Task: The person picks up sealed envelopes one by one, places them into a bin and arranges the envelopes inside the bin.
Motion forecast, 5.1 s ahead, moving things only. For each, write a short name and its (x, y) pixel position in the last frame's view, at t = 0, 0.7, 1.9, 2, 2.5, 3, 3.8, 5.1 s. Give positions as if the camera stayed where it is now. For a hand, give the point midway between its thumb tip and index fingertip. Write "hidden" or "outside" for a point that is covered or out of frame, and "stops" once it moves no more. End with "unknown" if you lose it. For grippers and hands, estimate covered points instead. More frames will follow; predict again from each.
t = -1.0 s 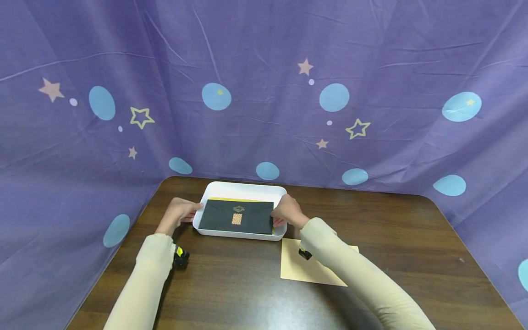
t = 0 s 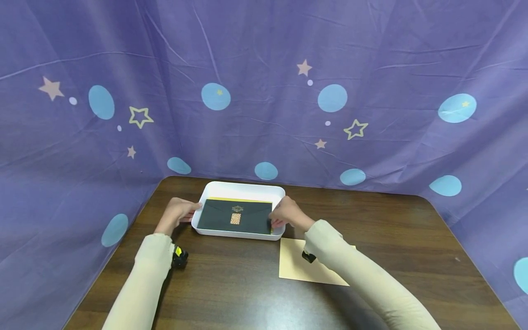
right hand: (265, 218) (282, 216) (336, 249) (339, 251) (345, 258) stops

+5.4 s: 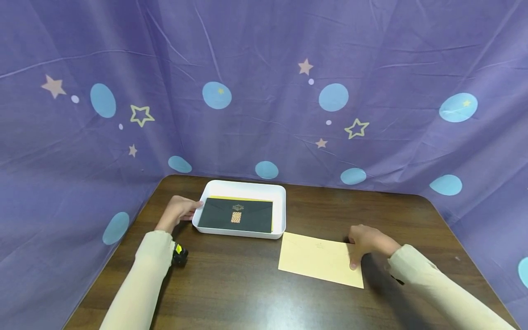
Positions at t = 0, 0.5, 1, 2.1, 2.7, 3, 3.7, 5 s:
cream envelope: (320, 259) (322, 253) (326, 247) (332, 237) (332, 216) (325, 208) (300, 203) (271, 212)
right hand: (349, 259) (347, 256) (352, 250) (358, 243) (358, 228) (350, 217) (326, 205) (296, 209)

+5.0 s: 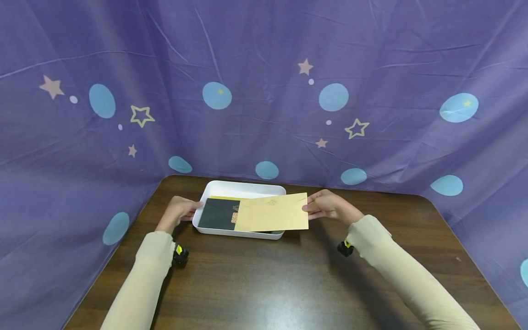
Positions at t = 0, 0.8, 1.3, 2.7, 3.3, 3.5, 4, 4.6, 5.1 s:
cream envelope: (271, 213) (259, 213) (251, 213) (238, 211) (237, 212) stops
right hand: (296, 209) (284, 208) (279, 210) (265, 206) (264, 210) (266, 213) (267, 218) stops

